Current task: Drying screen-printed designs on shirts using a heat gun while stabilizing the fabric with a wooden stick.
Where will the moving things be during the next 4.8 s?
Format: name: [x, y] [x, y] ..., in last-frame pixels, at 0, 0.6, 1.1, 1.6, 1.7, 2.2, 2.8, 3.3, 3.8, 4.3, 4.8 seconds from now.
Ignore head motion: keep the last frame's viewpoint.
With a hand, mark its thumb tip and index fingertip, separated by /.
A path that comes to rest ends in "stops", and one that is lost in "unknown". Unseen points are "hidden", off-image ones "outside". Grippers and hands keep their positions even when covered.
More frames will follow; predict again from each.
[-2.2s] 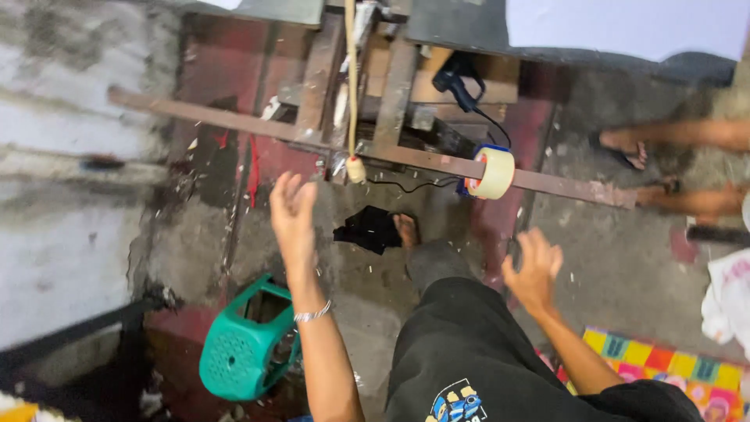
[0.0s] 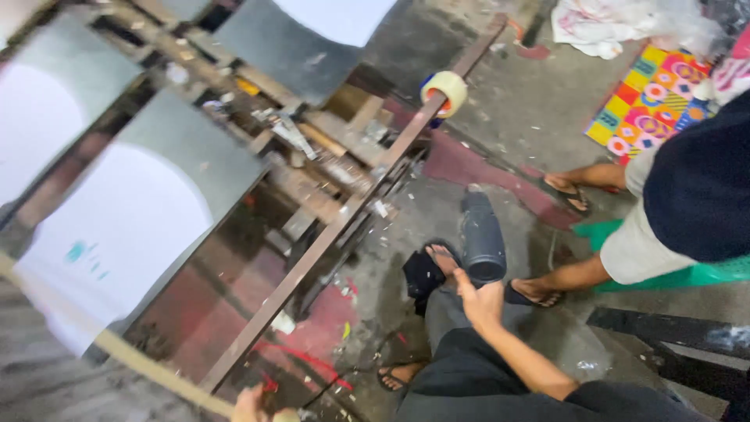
black heat gun: [482, 238] hidden outside outside outside outside outside outside outside outside outside
long yellowish stick-like power cord: [117, 346] [113, 355] outside outside outside outside outside outside outside outside outside
left hand: [292, 377]/[278, 356] outside outside outside outside outside outside outside outside outside outside
right hand: [458, 271]/[462, 297] outside unknown

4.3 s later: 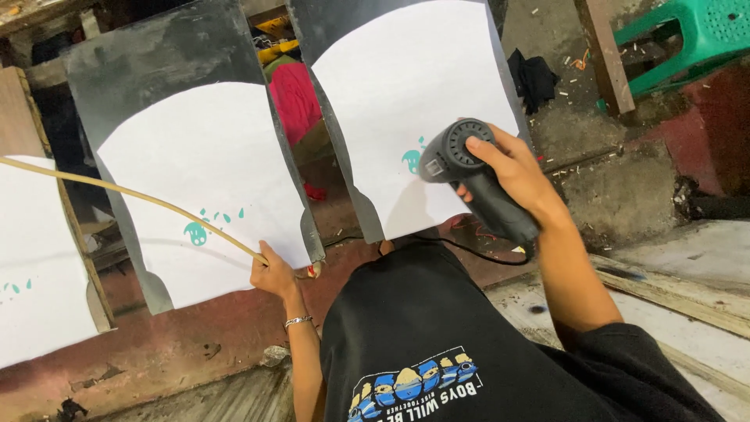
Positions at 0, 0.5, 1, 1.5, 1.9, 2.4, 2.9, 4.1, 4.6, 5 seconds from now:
black heat gun: [469, 166] [458, 154] [467, 165] [451, 154] [446, 164] [463, 165] [479, 136] [492, 131] [507, 152] [511, 141]
long yellowish stick-like power cord: [141, 196] [140, 195] [151, 198] [151, 199] [152, 201] [144, 197] [138, 199] [128, 194] [123, 195] [135, 196]
right hand: [458, 135]/[453, 149] [463, 121]/[452, 107] [461, 135]/[448, 132] [452, 127]/[445, 129] [446, 139]/[435, 124] [466, 134]/[454, 139] [482, 108]/[473, 114] [503, 101]/[492, 101] [529, 107]/[519, 108] [523, 112]/[518, 96]

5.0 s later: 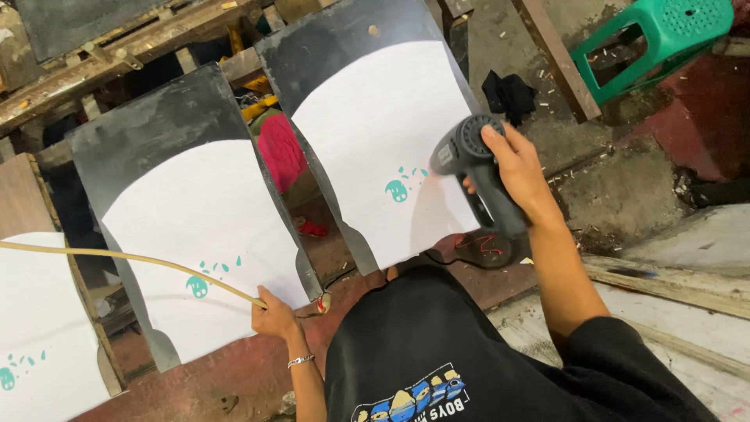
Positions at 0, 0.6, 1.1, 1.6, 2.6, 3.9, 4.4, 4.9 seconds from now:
black heat gun: [472, 162] [482, 183] [476, 167] [461, 177] [442, 194] [450, 186] [475, 178] [475, 163]
long yellowish stick-like power cord: [138, 257] [142, 259] [140, 258] [135, 256] [147, 256] [76, 246] [147, 254] [156, 254]
right hand: [476, 135]/[473, 121] [489, 144]/[481, 164] [483, 143]/[474, 137] [460, 156]/[452, 140] [433, 176]/[422, 154] [453, 157]/[446, 155] [475, 154]/[468, 148] [480, 139]/[475, 143]

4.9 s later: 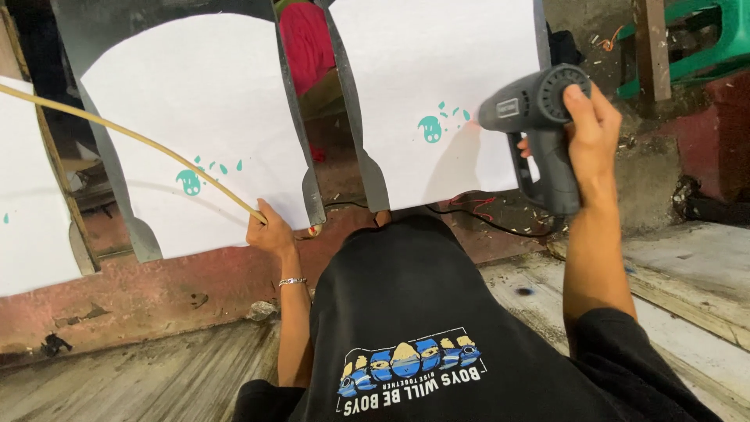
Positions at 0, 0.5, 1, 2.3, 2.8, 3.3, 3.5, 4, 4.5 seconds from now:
black heat gun: [541, 120] [491, 124] [492, 118] [538, 111] [511, 109] [248, 190] [162, 199] [115, 213] [91, 209]
long yellowish stick-like power cord: [141, 137] [139, 143] [155, 146] [193, 161] [176, 194] [23, 265] outside outside outside
left hand: [258, 202]/[273, 225] [257, 202]/[272, 226] [257, 203]/[273, 224] [258, 201]/[274, 224] [235, 222]/[227, 219] [60, 293]/[90, 309] [2, 296]/[32, 319] [10, 261]/[32, 285] [9, 258]/[36, 281]
right hand: [561, 91]/[548, 96] [504, 96]/[497, 93] [502, 93]/[491, 81] [562, 82]/[568, 105] [536, 73]/[537, 90] [238, 163]/[244, 142] [136, 178]/[160, 156] [89, 182]/[121, 178] [61, 186]/[97, 172]

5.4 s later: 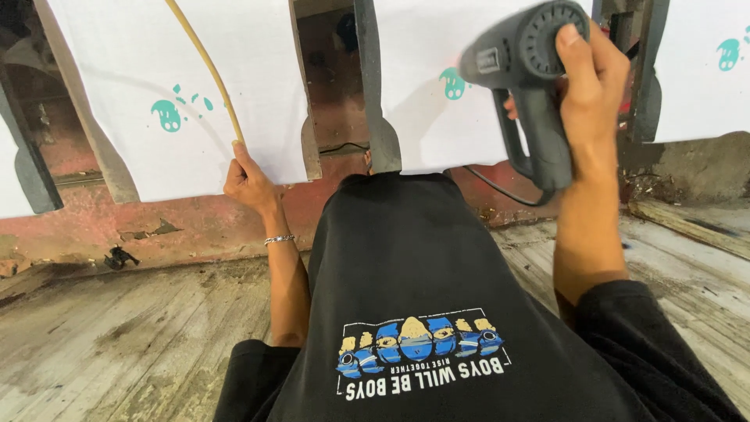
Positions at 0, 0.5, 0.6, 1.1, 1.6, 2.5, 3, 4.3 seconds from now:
black heat gun: [530, 70] [513, 108] [501, 100] [555, 79] [546, 67] [577, 86] [606, 82] [560, 147]
long yellowish stick-like power cord: [211, 68] [208, 69] [211, 71] [194, 45] [189, 41] [173, 16] [166, 7] [202, 54]
right hand: [558, 37]/[539, 58] [532, 67]/[510, 52] [529, 63]/[506, 48] [589, 44]/[564, 40] [583, 17]/[569, 42] [629, 47]/[600, 58] [652, 43]/[631, 70] [586, 113]/[559, 94]

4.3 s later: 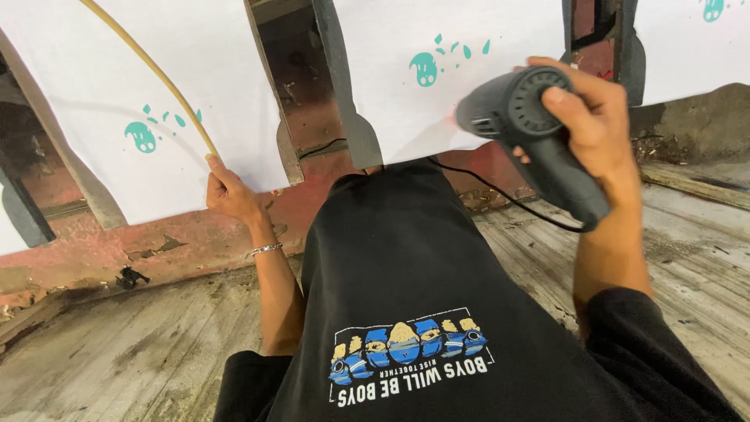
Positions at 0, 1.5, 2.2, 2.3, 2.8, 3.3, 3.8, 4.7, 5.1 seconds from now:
black heat gun: [527, 127] [463, 35] [41, 197] [33, 182] [24, 198] outside outside [18, 202] [26, 167]
long yellowish stick-like power cord: [161, 73] [34, 58] outside outside outside outside outside outside outside
left hand: [211, 160]/[239, 188] [138, 201]/[159, 206] outside outside outside stops
right hand: [547, 89]/[521, 70] outside/[486, 2] [7, 167]/[33, 158] outside/[35, 140] outside/[22, 134] outside outside outside/[19, 143] outside/[38, 139]

